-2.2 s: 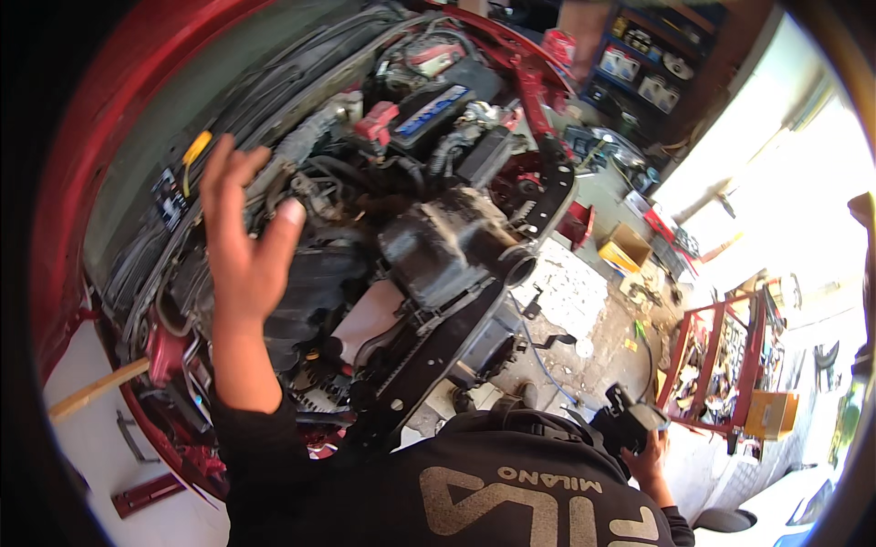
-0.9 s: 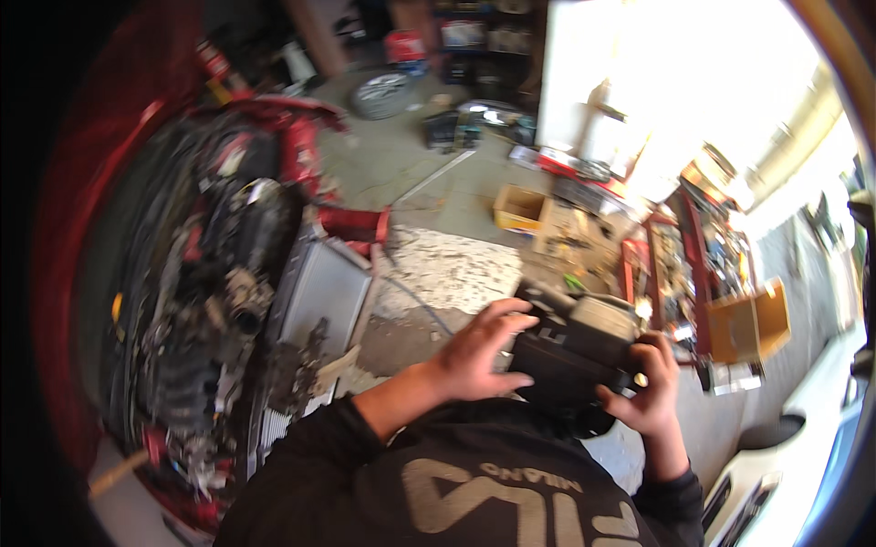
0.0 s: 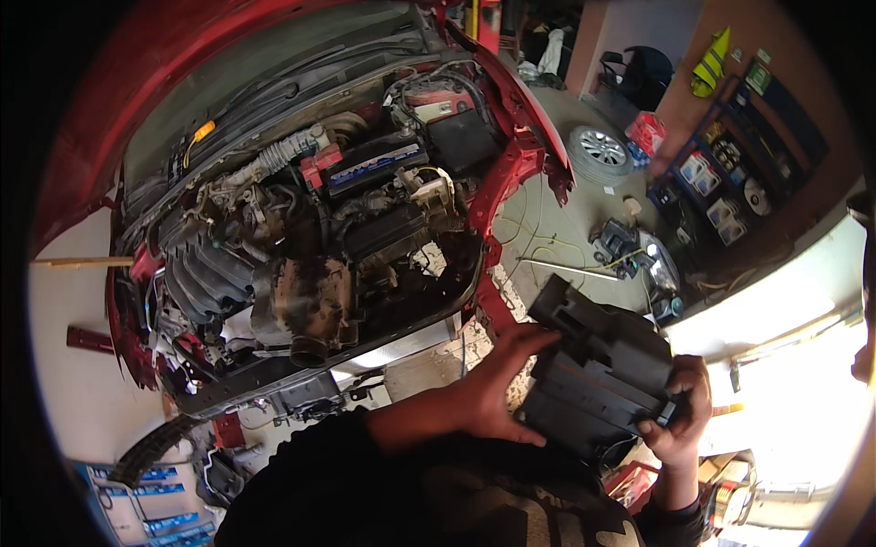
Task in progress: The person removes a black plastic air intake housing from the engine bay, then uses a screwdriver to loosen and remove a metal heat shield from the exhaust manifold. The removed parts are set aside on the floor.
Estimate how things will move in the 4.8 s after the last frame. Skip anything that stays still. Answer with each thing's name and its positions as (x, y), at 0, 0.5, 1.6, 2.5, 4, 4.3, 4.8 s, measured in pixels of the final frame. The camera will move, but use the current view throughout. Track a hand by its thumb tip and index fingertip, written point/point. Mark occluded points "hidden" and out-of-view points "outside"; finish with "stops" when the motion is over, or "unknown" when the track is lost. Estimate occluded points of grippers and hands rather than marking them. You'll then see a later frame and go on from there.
black plastic air intake housing: (597, 372) (525, 254) (451, 217) (458, 194) (444, 196) stops
left hand: (535, 440)/(553, 330) (539, 360)/(470, 297) (517, 271)/(430, 204) (506, 232)/(449, 162) (513, 223)/(452, 159) stops
right hand: (636, 425)/(672, 390) (613, 270)/(615, 207) (509, 187)/(484, 161) (541, 111)/(539, 111) (516, 157)/(504, 157) (506, 181)/(509, 174) (503, 177)/(505, 167)

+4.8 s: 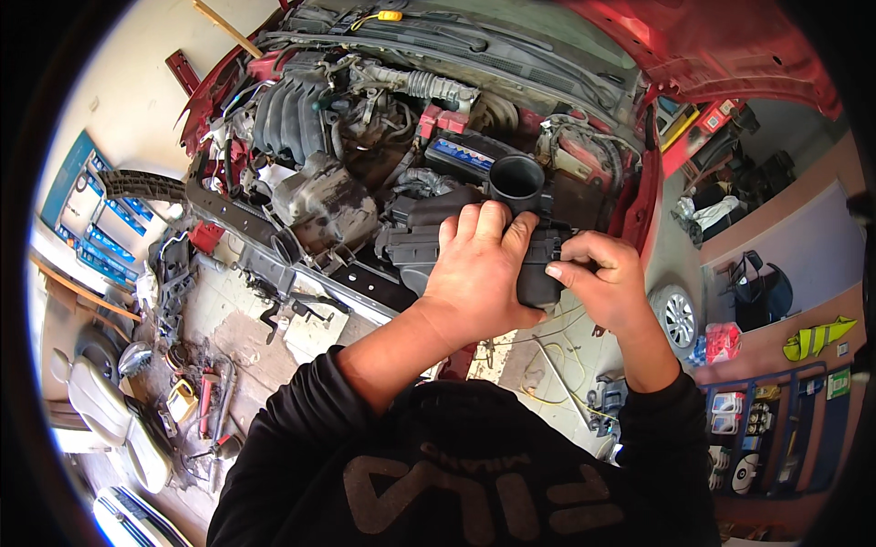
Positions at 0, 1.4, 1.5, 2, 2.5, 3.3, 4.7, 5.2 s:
black plastic air intake housing: (486, 239) (484, 237) (484, 237) (483, 240) (479, 237) (465, 256) (406, 262) (366, 256)
left hand: (529, 309)/(529, 214) (533, 306)/(531, 214) (533, 307)/(531, 214) (532, 306)/(533, 216) (527, 307)/(523, 212) (416, 347)/(371, 225) (504, 286)/(498, 233) (496, 270)/(490, 225)
right hand: (551, 269)/(562, 264) (553, 239)/(560, 234) (554, 240)/(563, 227) (555, 228)/(554, 222) (583, 229)/(575, 213) (542, 293)/(538, 249) (641, 202)/(639, 196) unknown

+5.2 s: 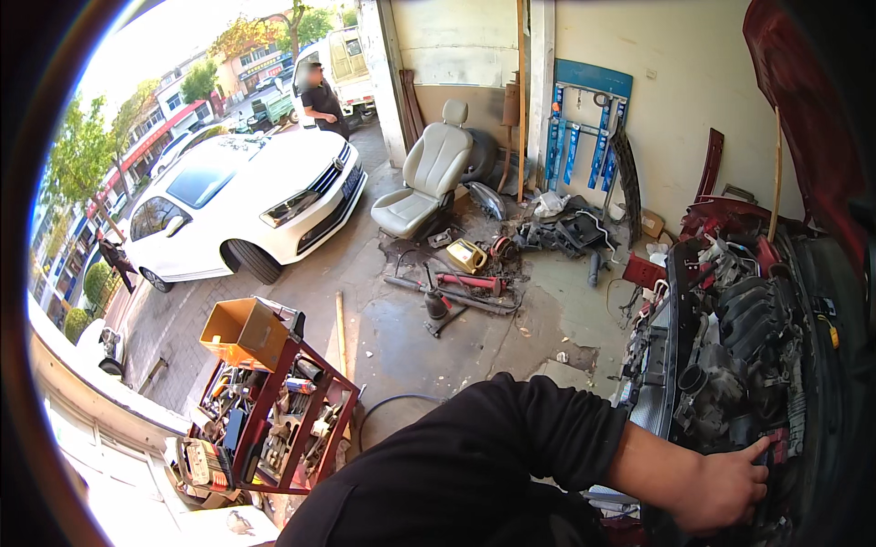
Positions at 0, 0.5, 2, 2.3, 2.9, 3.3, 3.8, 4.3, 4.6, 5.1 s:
black plastic air intake housing: (705, 444) hidden (718, 478) (729, 504) (726, 494) (725, 492) (725, 492) (725, 493) (710, 505) (700, 486)
left hand: (708, 535)/(736, 516) outside outside/(742, 532) (709, 526)/(750, 509) (713, 523)/(732, 513) (712, 524)/(731, 513) (713, 524)/(733, 513) (715, 524)/(731, 512) (709, 525)/(727, 509) (716, 528)/(734, 516)

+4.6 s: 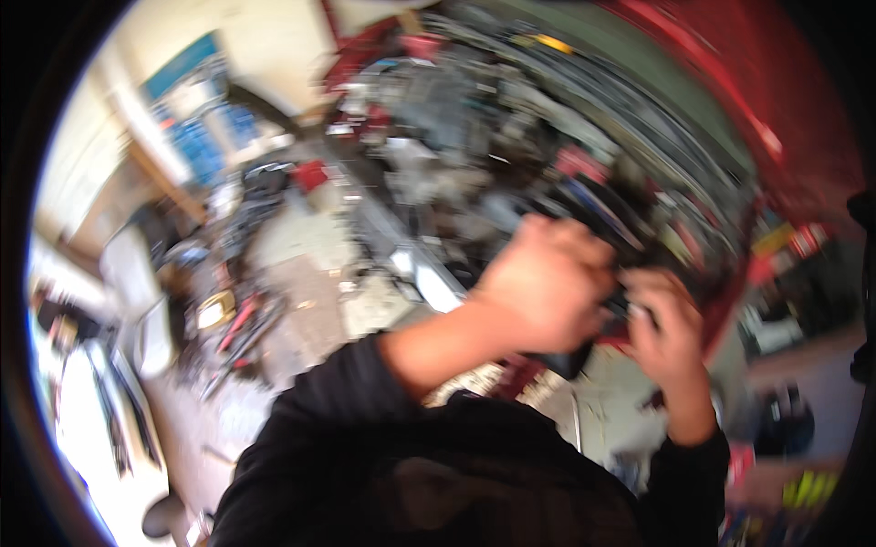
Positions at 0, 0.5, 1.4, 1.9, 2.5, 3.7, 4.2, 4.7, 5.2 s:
black plastic air intake housing: (568, 301) (540, 284) (552, 291) (562, 286) (536, 282) (530, 274) (547, 278) (554, 244) (558, 249)
left hand: (590, 316)/(592, 287) (605, 298)/(610, 271) (589, 311)/(594, 283) (588, 312)/(593, 282) (595, 304)/(596, 277) (622, 278)/(625, 244) (626, 278)/(627, 243) (640, 319)/(656, 253) (648, 286)/(659, 245)
right hand: (640, 308)/(637, 295) (640, 277)/(640, 257) (627, 311)/(630, 291) (618, 296)/(617, 290) (630, 294)/(630, 285) (643, 262)/(641, 247) (646, 269)/(640, 248) (662, 274)/(656, 245) (660, 268)/(657, 246)

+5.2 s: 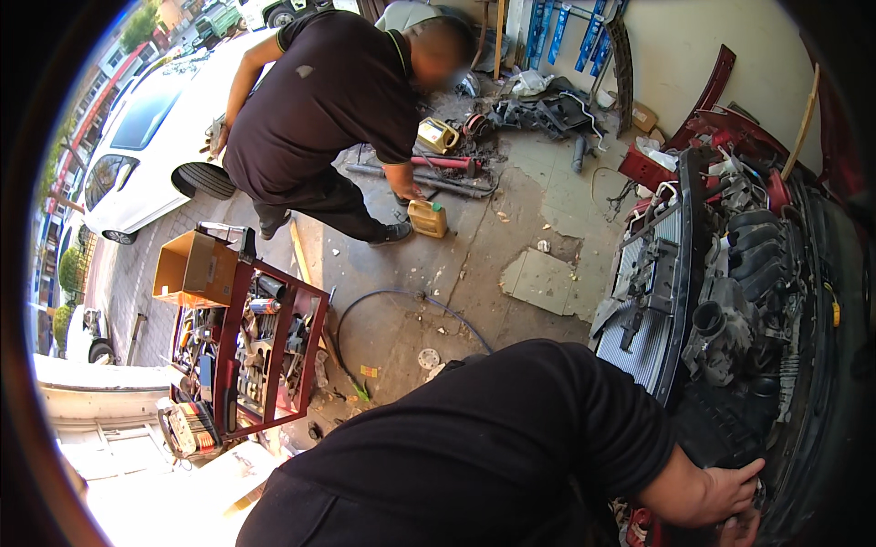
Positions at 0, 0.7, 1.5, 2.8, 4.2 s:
black plastic air intake housing: (714, 435) (714, 437) (707, 449) (728, 421) (717, 489)
left hand: (714, 517)/(744, 505) (708, 526)/(729, 510) (705, 538)/(730, 516) (693, 502)/(736, 482) (682, 499)/(705, 525)
right hand: (732, 517)/(742, 503) (741, 514)/(749, 497) (743, 525)/(749, 509) (696, 504)/(743, 479) (667, 519)/(695, 524)

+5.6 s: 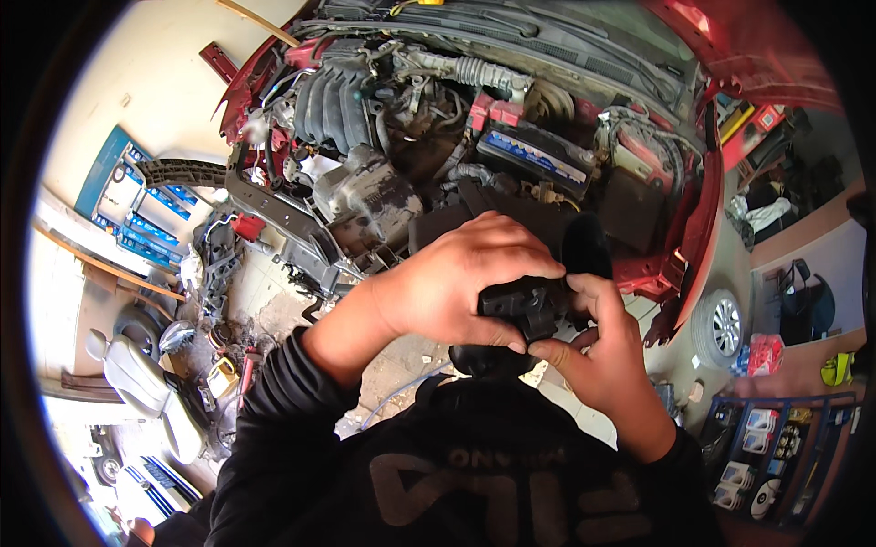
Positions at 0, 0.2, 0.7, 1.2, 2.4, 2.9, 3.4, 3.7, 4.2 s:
black plastic air intake housing: (513, 273) (508, 270) (492, 277) (524, 279) (563, 273) (513, 279) (501, 289) (507, 279) (512, 279)
left hand: (514, 345)/(560, 274) (458, 328)/(451, 262) (468, 386)/(459, 340) (436, 368)/(440, 301) (399, 231)/(437, 177) (410, 271)/(409, 234) (399, 296)/(383, 254) (408, 309)/(410, 285) (444, 336)/(439, 305)
right hand: (529, 345)/(566, 284) (539, 348)/(572, 270) (528, 344)/(497, 263) (579, 339)/(626, 278) (661, 278)/(648, 301) (577, 368)/(591, 363) (570, 377)/(578, 368) (574, 366)/(583, 365) (593, 364)/(594, 346)

